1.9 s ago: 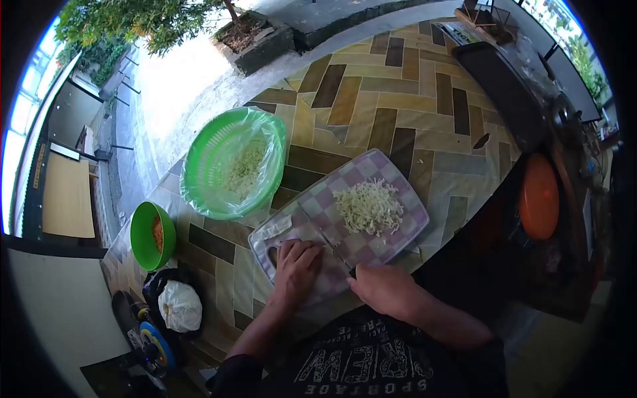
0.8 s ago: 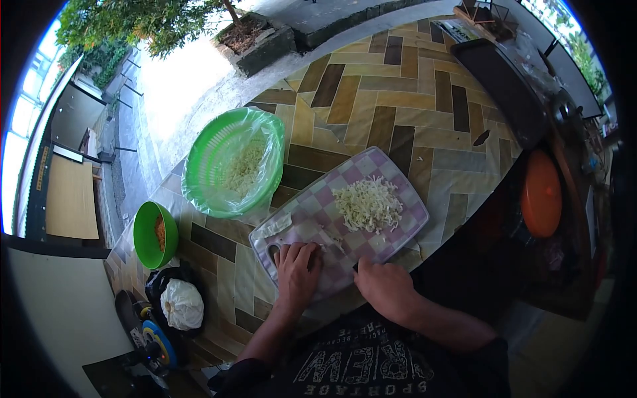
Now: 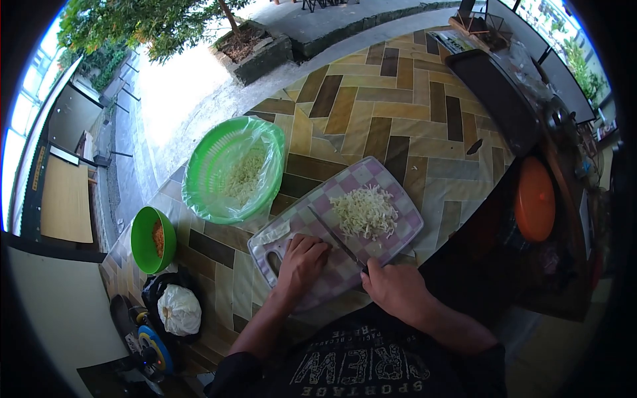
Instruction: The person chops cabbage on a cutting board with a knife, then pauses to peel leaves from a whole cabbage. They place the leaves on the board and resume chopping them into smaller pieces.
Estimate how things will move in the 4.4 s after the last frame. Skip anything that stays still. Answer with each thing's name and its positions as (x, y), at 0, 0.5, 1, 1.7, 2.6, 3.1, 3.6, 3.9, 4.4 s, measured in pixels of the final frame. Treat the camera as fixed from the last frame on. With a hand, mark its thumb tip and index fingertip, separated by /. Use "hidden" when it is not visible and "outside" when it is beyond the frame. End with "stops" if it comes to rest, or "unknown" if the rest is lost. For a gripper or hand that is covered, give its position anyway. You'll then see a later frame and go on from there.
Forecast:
kitchen knife: (343, 248) (339, 247) (336, 247) (336, 253) (370, 241) (434, 226) (429, 155) (439, 144) (437, 166)
left hand: (325, 254)/(327, 247) (327, 255)/(326, 247) (328, 254)/(326, 246) (327, 256)/(325, 247) (366, 274)/(360, 253) (380, 250)/(362, 221) (333, 232)/(330, 216) (288, 238)/(280, 224) (293, 243)/(286, 236)
right hand: (364, 278)/(378, 275) (351, 274)/(362, 272) (349, 274)/(358, 273) (347, 282)/(359, 278) (398, 261)/(409, 241) (469, 243)/(479, 220) (450, 185)/(447, 192) (446, 174)/(445, 175) (460, 184)/(458, 187)

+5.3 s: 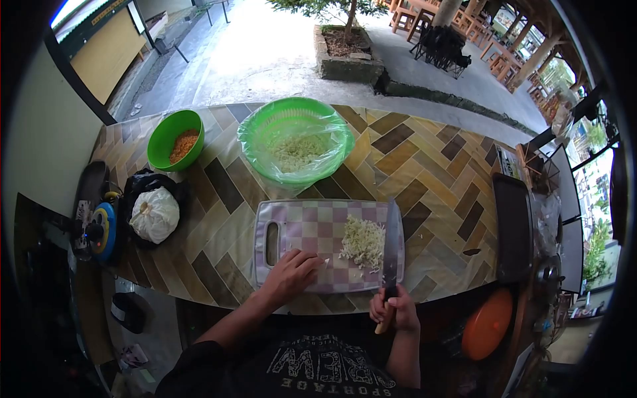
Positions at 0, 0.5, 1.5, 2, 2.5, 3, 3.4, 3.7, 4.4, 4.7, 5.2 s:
kitchen knife: (391, 264) (337, 258) (336, 271) (335, 268) (333, 259) (333, 262) (333, 262) (331, 263) (337, 270) (344, 269) (334, 265)
pale cabbage leaf strip: (304, 241) (312, 251) (314, 257) (314, 257) (314, 256) (314, 257) (314, 257) (314, 257) (313, 256) (312, 257) (318, 264)
left hand: (314, 275)/(321, 262) (311, 276)/(324, 265) (316, 289)/(329, 272) (314, 290)/(327, 271) (315, 290)/(327, 271) (313, 292)/(326, 272) (313, 291)/(327, 272) (312, 291)/(326, 272) (312, 286)/(324, 271) (305, 280)/(321, 268) (316, 284)/(327, 264)
right hand: (390, 295)/(385, 298) (344, 291)/(352, 279) (338, 307)/(350, 305) (337, 310)/(348, 308) (332, 299)/(343, 297) (333, 302)/(343, 301) (332, 304)/(343, 302) (330, 304)/(342, 302) (339, 306)/(351, 304) (347, 304)/(358, 296) (339, 300)/(348, 304)

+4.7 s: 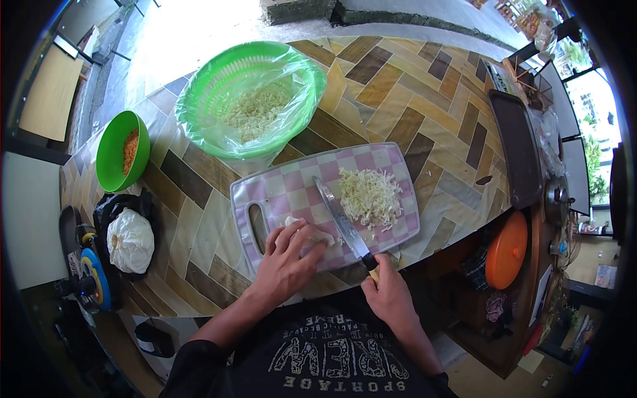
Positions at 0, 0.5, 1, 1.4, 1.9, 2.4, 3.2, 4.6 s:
kitchen knife: (351, 235) (338, 235) (366, 265) (397, 245) (342, 243) (342, 241) (377, 254) (412, 246)
pale cabbage leaf strip: (310, 231) (319, 239) (320, 236) stops
left hand: (310, 261)/(324, 245) (323, 263)/(330, 238) (320, 260)/(328, 237) stops
right hand: (365, 276)/(374, 262) (355, 274)/(366, 274) (383, 301)/(396, 301) (427, 283)/(428, 278) (359, 283)/(368, 272) (359, 283)/(368, 267) (385, 291)/(383, 301) (402, 285)/(404, 294)

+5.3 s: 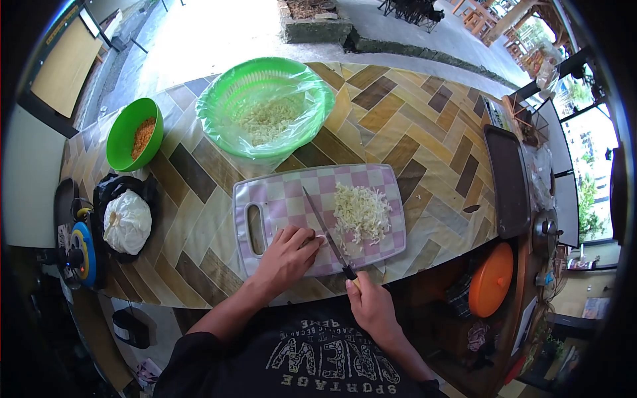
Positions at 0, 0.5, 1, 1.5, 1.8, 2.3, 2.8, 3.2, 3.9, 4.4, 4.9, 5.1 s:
kitchen knife: (333, 244) (335, 249) (336, 254) (336, 254) (336, 256) (337, 257) (341, 260) (339, 260) (337, 256) (335, 257) (335, 251) (334, 250)
right hand: (348, 283)/(357, 283) (348, 286)/(361, 288) (349, 297)/(363, 299) (345, 299)/(360, 300) (344, 301)/(361, 301) (347, 301)/(361, 298) (349, 299)/(363, 301) (349, 301)/(361, 304) (347, 299)/(358, 302) (346, 300)/(358, 302) (344, 292)/(355, 296) (344, 293)/(353, 295)

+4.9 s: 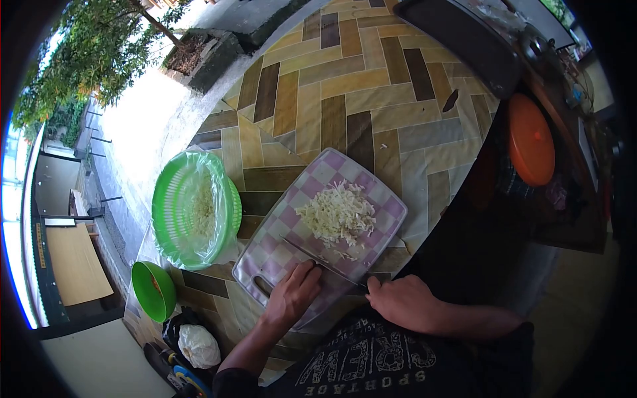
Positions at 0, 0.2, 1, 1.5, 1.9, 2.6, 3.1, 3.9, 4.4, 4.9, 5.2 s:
kitchen knife: (335, 270) (334, 269) (333, 274) (337, 272) (330, 258) (343, 267) (339, 255) (323, 244) stops
left hand: (317, 286)/(319, 271) (316, 287)/(318, 273) (315, 286)/(317, 272) (316, 282)/(316, 268) (315, 279)/(314, 268) (322, 273)/(321, 262) stops
right hand: (368, 299)/(382, 294) (368, 300)/(380, 295) (366, 302)/(380, 294) (373, 300)/(385, 289) (365, 284)/(374, 276) (371, 296)/(386, 291) (371, 281)/(383, 277) (350, 270)/(363, 265) (358, 276)/(364, 272) (358, 269)/(358, 261) (348, 270)/(360, 263)

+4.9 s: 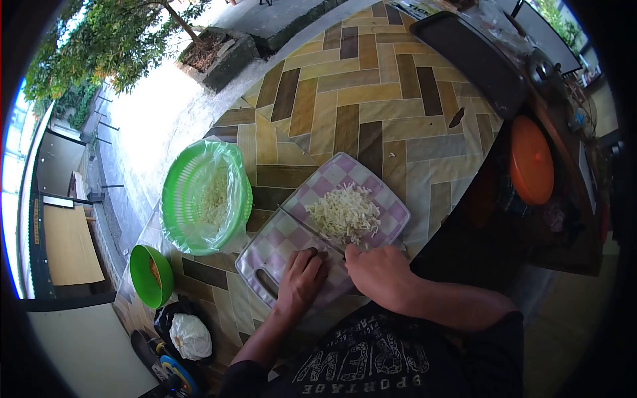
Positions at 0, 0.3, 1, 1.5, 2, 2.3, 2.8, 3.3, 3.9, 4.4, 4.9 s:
kitchen knife: (322, 240) (325, 241) (340, 266) (333, 261) (334, 263) (331, 261) (326, 257) (326, 259) (328, 267) (328, 266) (335, 256)
left hand: (326, 266)/(325, 256) (326, 265)/(324, 256) (324, 268)/(324, 259) (323, 268)/(322, 260) (324, 268)/(322, 261) (321, 269)/(320, 262) (320, 271)/(319, 265) (320, 274)/(321, 265) (316, 279)/(316, 268) (314, 283)/(315, 272) (321, 269)/(323, 257)
right hand: (361, 267)/(361, 259) (351, 268)/(363, 261) (369, 305)/(386, 299) (356, 294)/(371, 289) (356, 294)/(371, 289) (350, 290)/(364, 284) (353, 293)/(365, 289) (355, 294)/(366, 291) (349, 293)/(363, 288) (354, 297)/(367, 291) (357, 286)/(373, 279)

